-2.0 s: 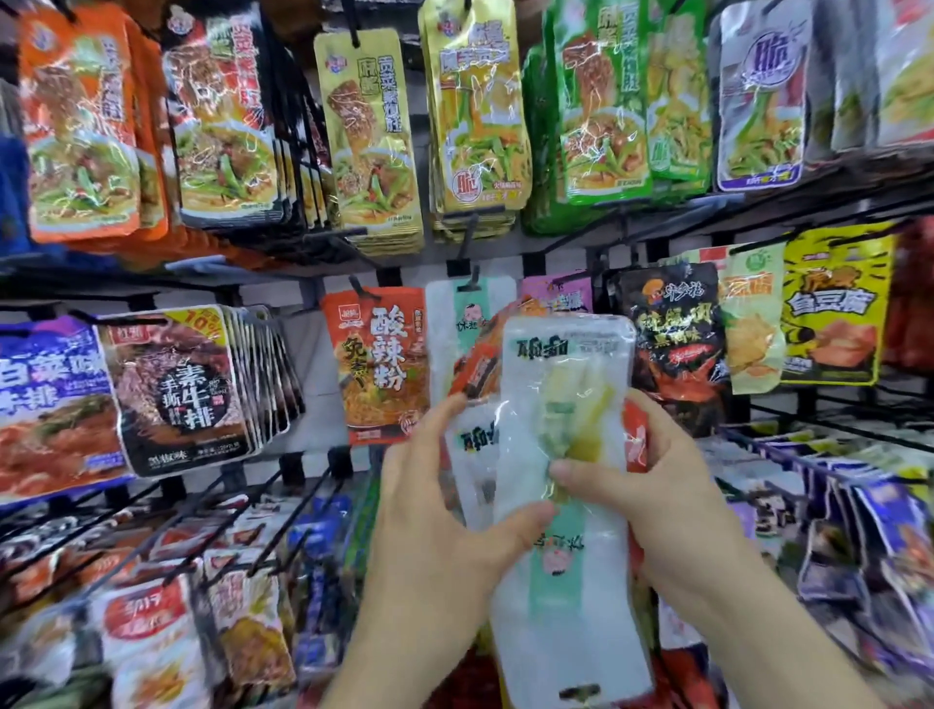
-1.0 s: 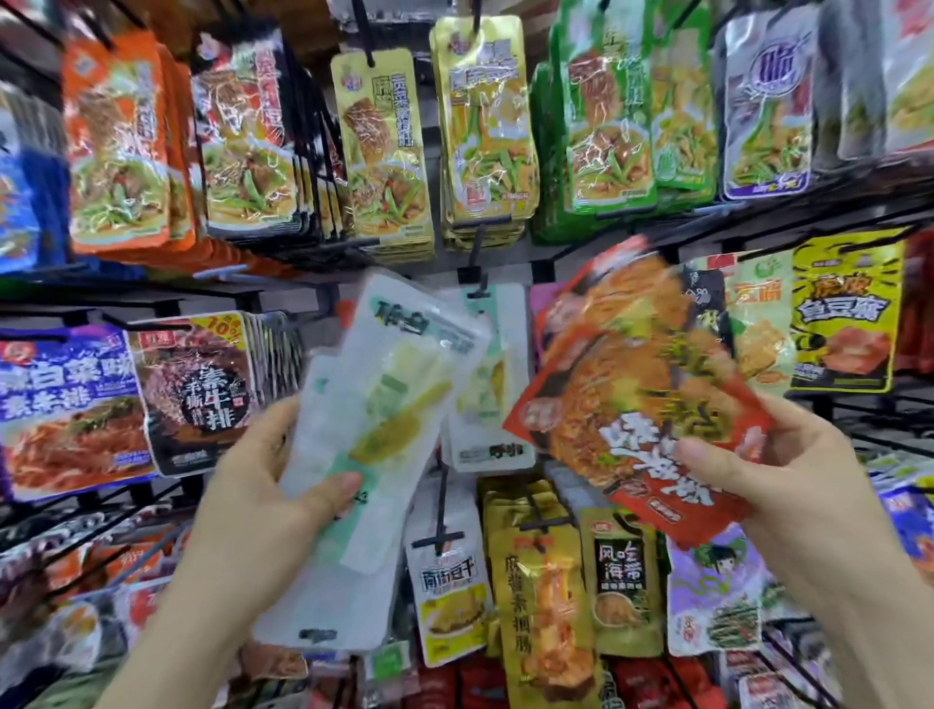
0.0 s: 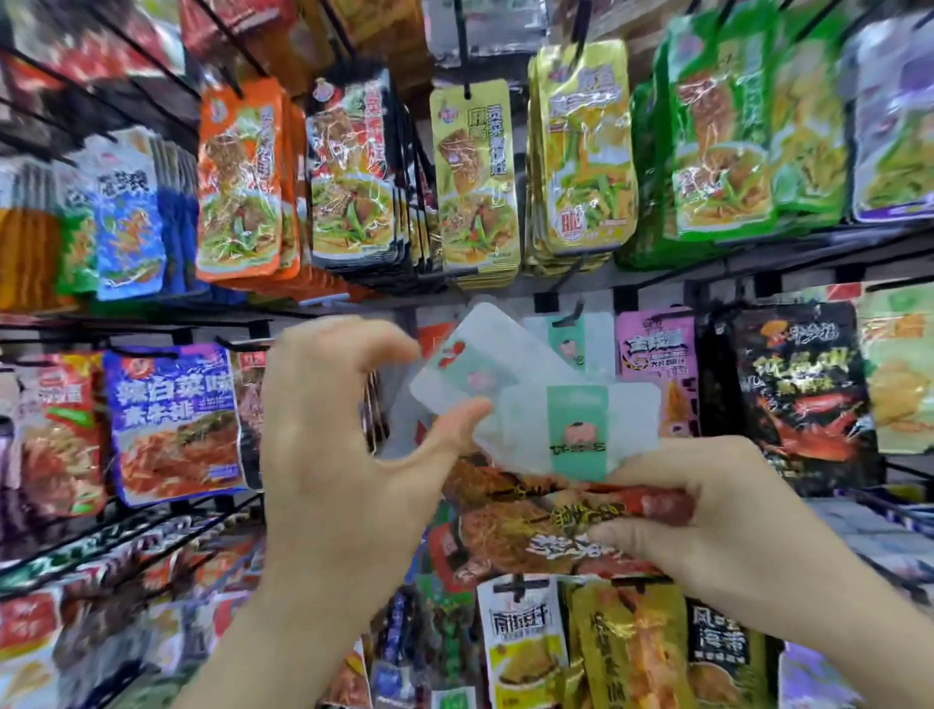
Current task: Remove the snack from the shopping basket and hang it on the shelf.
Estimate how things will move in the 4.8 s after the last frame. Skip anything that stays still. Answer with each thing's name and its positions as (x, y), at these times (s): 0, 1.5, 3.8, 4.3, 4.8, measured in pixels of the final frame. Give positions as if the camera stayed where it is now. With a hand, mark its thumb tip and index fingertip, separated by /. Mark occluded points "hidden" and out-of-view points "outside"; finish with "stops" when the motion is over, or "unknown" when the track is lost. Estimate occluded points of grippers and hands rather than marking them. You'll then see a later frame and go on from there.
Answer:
white and mint snack packet: (493, 373) hidden (599, 408) hidden hidden
white and mint snack packet: (576, 431) hidden hidden (587, 429) (603, 378)
red noodle snack packet: (562, 538) hidden hidden hidden (627, 515)
red noodle snack packet: (496, 482) hidden hidden hidden (551, 437)

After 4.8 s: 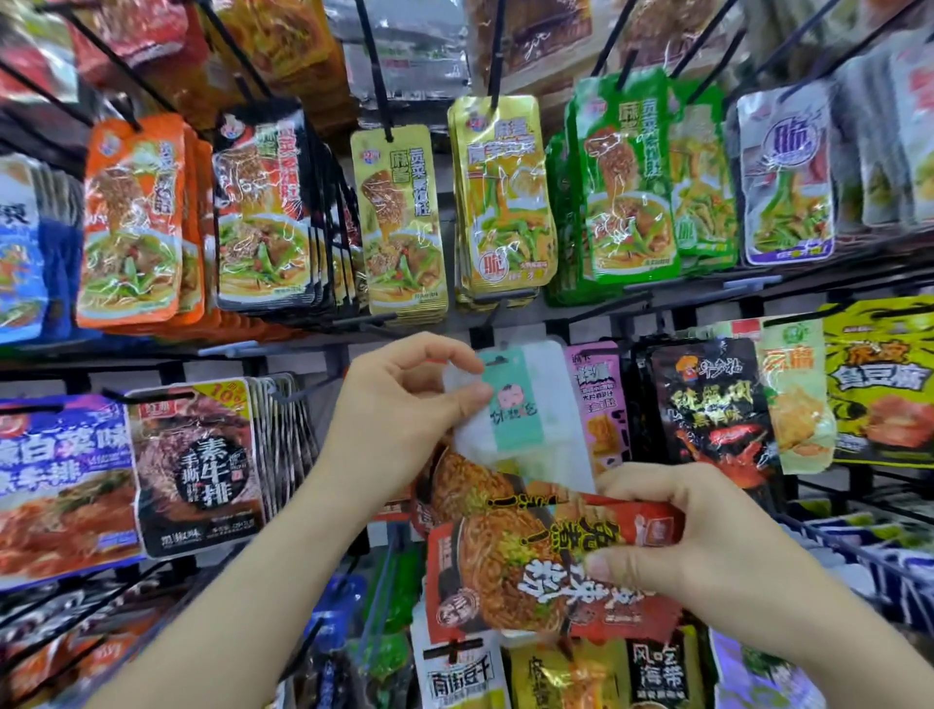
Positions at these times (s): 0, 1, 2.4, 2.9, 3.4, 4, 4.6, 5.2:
white and mint snack packet: (525, 424) (496, 417) stops
red noodle snack packet: (552, 570) (555, 525) hidden (395, 553) outside (363, 525) (363, 490) (379, 478)
red noodle snack packet: (474, 490) (467, 513) hidden hidden (177, 701) (267, 681) (278, 638) (286, 617)
left hand: (490, 392)/(485, 373) (479, 427)/(463, 345) unknown
right hand: (514, 612)/(519, 557) (576, 526)/(580, 502) unknown

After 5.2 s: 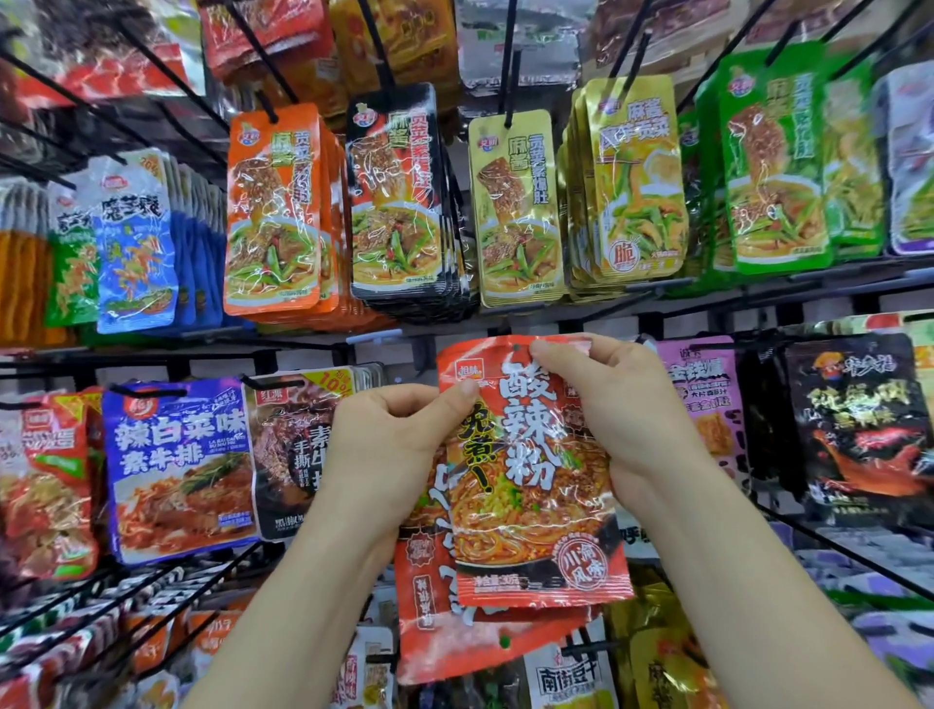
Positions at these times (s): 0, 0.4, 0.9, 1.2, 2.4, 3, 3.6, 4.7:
red noodle snack packet: (528, 471) (522, 478) (526, 471) (523, 476) (503, 405) (503, 405) hidden hidden
red noodle snack packet: (445, 607) (436, 616) (437, 606) (434, 606) (475, 523) (512, 556) (507, 462) (519, 439)
left hand: (485, 383)/(485, 410) (474, 389)/(475, 418) (480, 377)/(470, 417) (477, 383)/(468, 424) (436, 452)/(443, 409) (502, 528)/(520, 444) (504, 423)/(492, 325) (504, 452)/(477, 358)
right hand: (526, 344)/(521, 353) (516, 348)/(525, 344) (524, 342)/(529, 333) (525, 352)/(520, 344) (458, 561)/(457, 459) (539, 454)/(541, 461) (549, 376)/(534, 335) (550, 452)/(565, 351)

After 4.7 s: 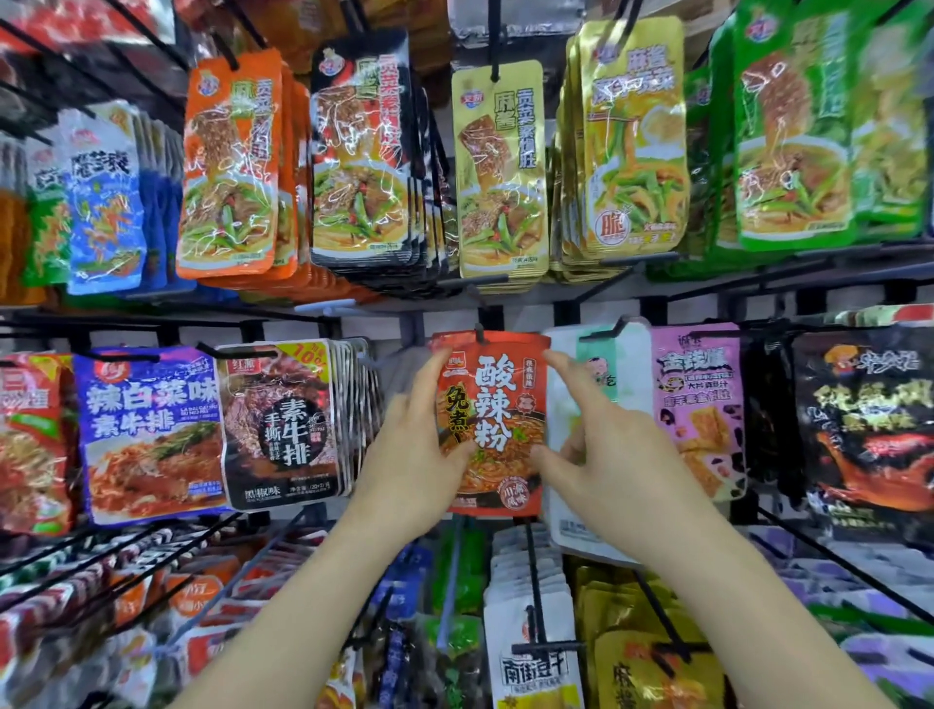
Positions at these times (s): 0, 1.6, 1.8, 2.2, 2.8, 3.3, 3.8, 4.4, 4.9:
red noodle snack packet: (490, 424) (454, 489) stops

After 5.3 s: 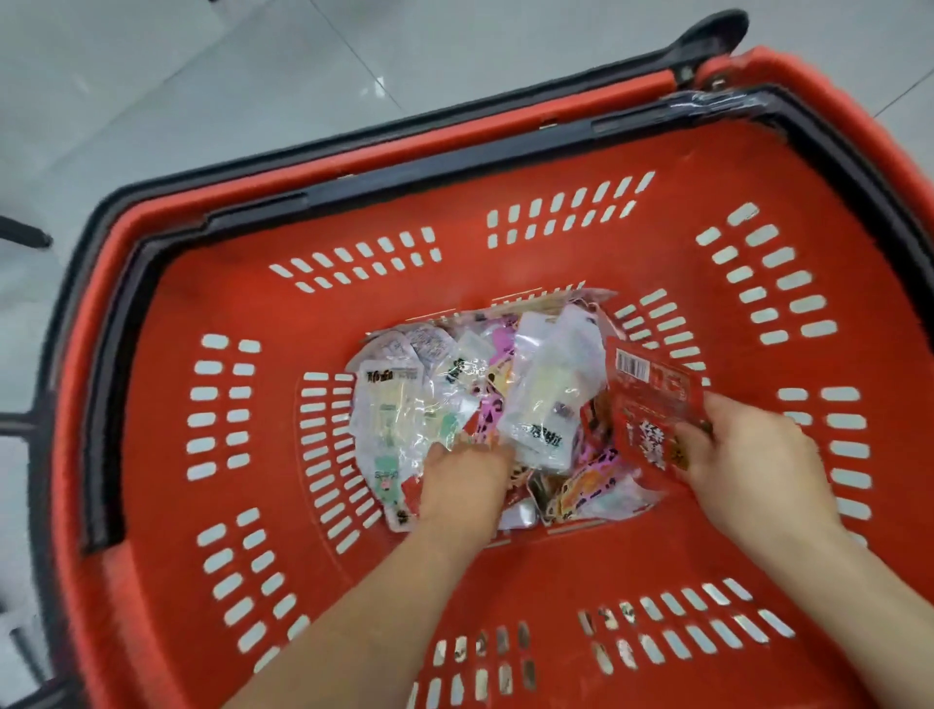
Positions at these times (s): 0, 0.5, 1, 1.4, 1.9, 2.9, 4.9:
red noodle snack packet: (654, 414) (665, 375) (908, 411) hidden hidden hidden hidden
red noodle snack packet: (602, 355) (605, 317) (625, 288) hidden hidden hidden hidden
bunch of pink snack packets: (496, 409) (440, 416) (164, 491) hidden hidden hidden hidden
left hand: (491, 486)/(503, 450) (416, 438)/(419, 442) (230, 553)/(147, 659) unknown
right hand: (679, 419)/(685, 421) (672, 394)/(684, 420) (859, 435)/outside unknown

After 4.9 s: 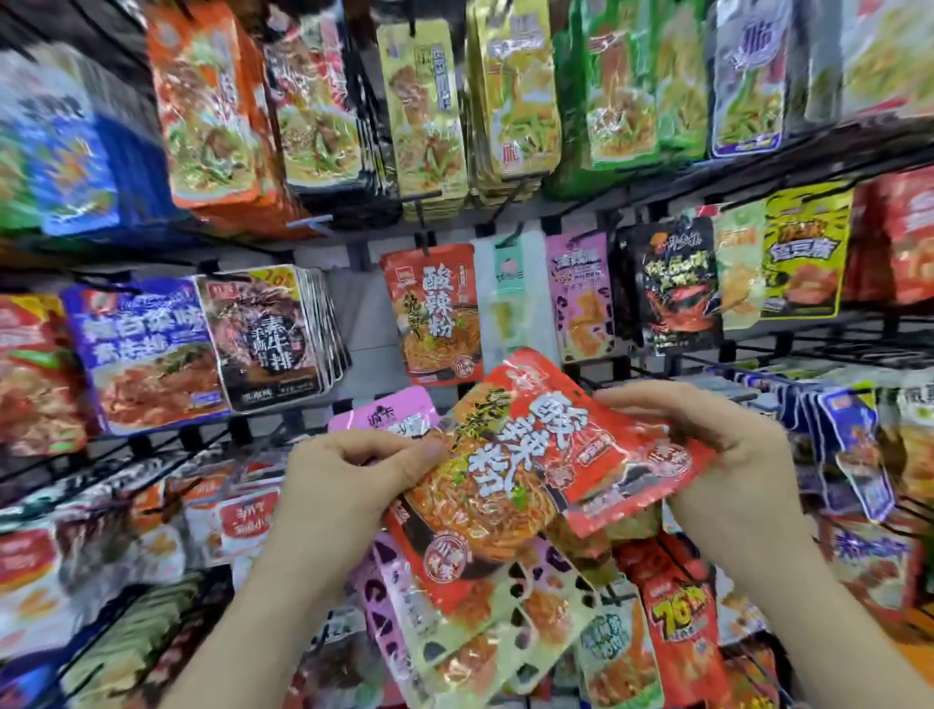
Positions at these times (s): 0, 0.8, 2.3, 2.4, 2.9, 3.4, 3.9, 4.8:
red noodle snack packet: (489, 475) (442, 428) (444, 324) (450, 321) (446, 322) (445, 325) (446, 328) (430, 315)
red noodle snack packet: (635, 471) (555, 369) (488, 399) (491, 399) (494, 398) (504, 398) (502, 397) (512, 386)
bunch of pink snack packets: (438, 599) (394, 546) (325, 403) (330, 398) (338, 385) (337, 381) (347, 404) (353, 433)
left hand: (446, 446)/(441, 454) (380, 425)/(374, 420) (372, 270)/(388, 275) (387, 264)/(403, 246) (402, 250)/(420, 208) (399, 248)/(420, 211) (387, 262)/(378, 240) (405, 320)/(386, 342)
right hand: (592, 450)/(591, 423) (529, 376)/(507, 397) (447, 230)/(457, 284) (451, 231)/(460, 285) (449, 232)/(461, 288) (449, 236)/(459, 276) (451, 243)/(457, 284) (448, 267)/(495, 308)

